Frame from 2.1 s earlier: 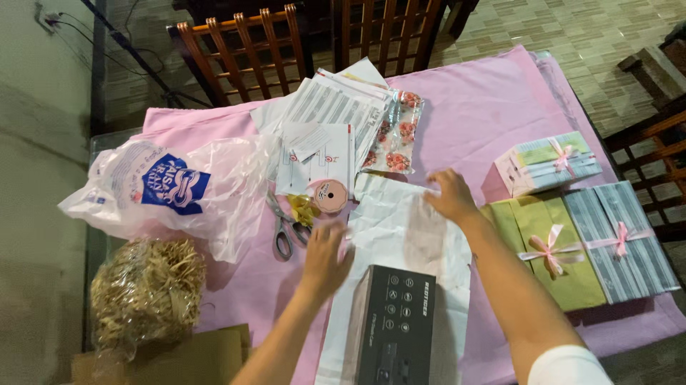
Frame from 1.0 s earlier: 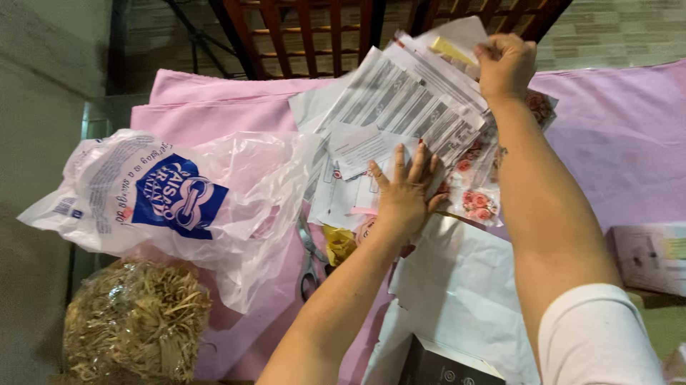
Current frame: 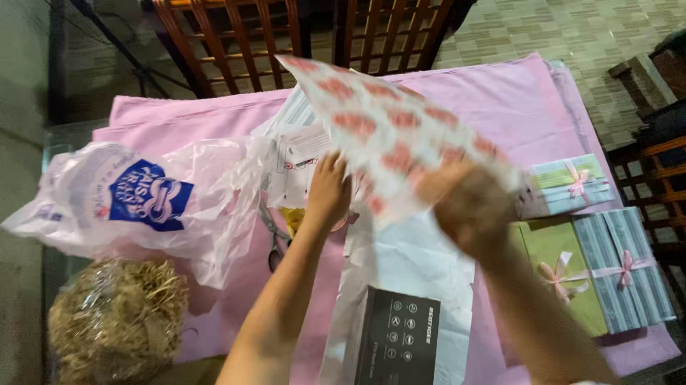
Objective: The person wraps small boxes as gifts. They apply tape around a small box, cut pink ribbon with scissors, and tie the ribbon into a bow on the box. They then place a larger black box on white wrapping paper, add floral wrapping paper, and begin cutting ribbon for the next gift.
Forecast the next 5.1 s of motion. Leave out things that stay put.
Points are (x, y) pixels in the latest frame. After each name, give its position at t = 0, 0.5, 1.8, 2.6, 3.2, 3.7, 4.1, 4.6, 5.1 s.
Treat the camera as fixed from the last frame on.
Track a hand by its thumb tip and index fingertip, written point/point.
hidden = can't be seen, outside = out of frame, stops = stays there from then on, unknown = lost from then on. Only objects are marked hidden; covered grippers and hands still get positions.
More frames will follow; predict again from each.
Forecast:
red rose-print wrapping sheet with white back: (391, 134) (358, 244) (317, 372) (292, 355) (262, 340) (279, 324) stops
black box: (399, 338) (399, 338) (399, 338) (399, 338) (399, 338) (404, 316) (407, 314) (458, 312) (417, 324)
creased white wrapping paper with small floral print: (405, 273) (405, 273) (405, 273) (405, 273) (405, 273) (405, 273) (418, 265) (439, 286) (432, 288)
left hand: (349, 178)/(344, 157) (321, 285)/(318, 276) outside outside outside/(200, 367) outside outside outside outside
right hand: (437, 189)/(436, 189) (351, 364)/(344, 351) (355, 361)/(364, 339) (330, 351)/(345, 310) (294, 325)/(315, 287) (363, 382)/(424, 344) (388, 379)/(440, 325) outside/(521, 331) outside/(416, 369)

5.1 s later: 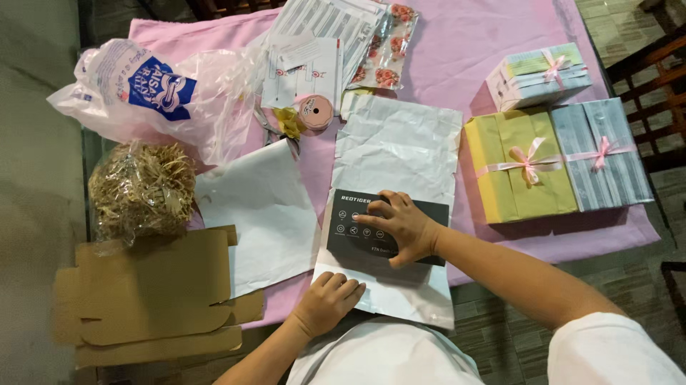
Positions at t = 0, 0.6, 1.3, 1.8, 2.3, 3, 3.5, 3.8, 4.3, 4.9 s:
black box: (386, 228) (383, 225) (389, 218) (393, 217) (392, 214) (393, 216) (390, 211) (388, 219) stops
creased white wrapping paper with small floral print: (391, 184) (393, 172) (391, 170) (392, 169) (391, 168) (395, 170) (395, 169) (391, 168) (387, 171) (382, 167)
left hand: (354, 299)/(362, 285) (355, 255)/(358, 248) (354, 234)/(352, 191) (355, 235)/(350, 193) (345, 241)/(360, 185) (352, 228)/(364, 184) (382, 271)/(388, 234) (384, 270)/(389, 234) (357, 250)/(358, 218) (373, 261)/(374, 227)
right hand: (396, 262)/(354, 218) (411, 251)/(407, 221) (416, 242)/(429, 198) (419, 243)/(437, 204) (418, 241)/(439, 204) (422, 238)/(435, 206) (424, 235)/(438, 202) (418, 234)/(426, 208) (397, 245)/(403, 217) (528, 292)/(536, 286)

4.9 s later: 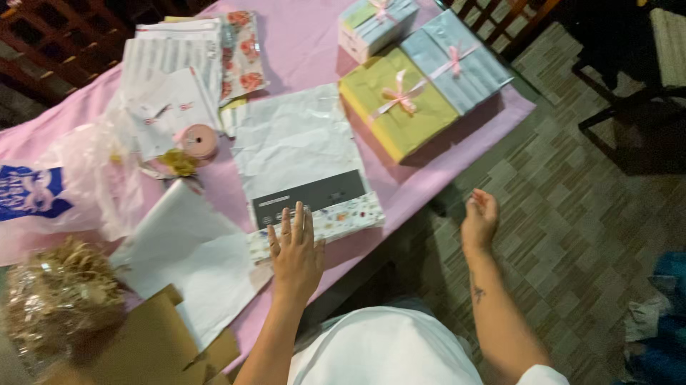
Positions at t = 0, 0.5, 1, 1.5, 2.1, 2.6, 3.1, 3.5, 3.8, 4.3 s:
roll of clear tape: hidden hidden (501, 217) (332, 268) (154, 316) (93, 346) (103, 333) (109, 339) (142, 321) (161, 321)
gray-handled scissors: (161, 176) (161, 176) (161, 176) (161, 176) (161, 176) (167, 183) (170, 192) (169, 182) (209, 204) (244, 255)
left hand: (323, 242)/(308, 212) (410, 247)/(408, 225) (420, 246)/(417, 232) (347, 272)/(295, 228) (136, 331)/(126, 336) (127, 339)/(118, 341) (142, 341)/(129, 343) (142, 339)/(127, 341) (161, 321)/(153, 321) (162, 303)/(157, 301)
right hand: (470, 197)/(473, 188) (481, 183)/(477, 175) (511, 197)/(509, 197) (356, 247)/(354, 244) (194, 251)/(181, 266) (164, 195)/(173, 189) (165, 211)/(178, 189) (167, 192)/(176, 179) (206, 235)/(214, 206) (263, 286)/(236, 234)

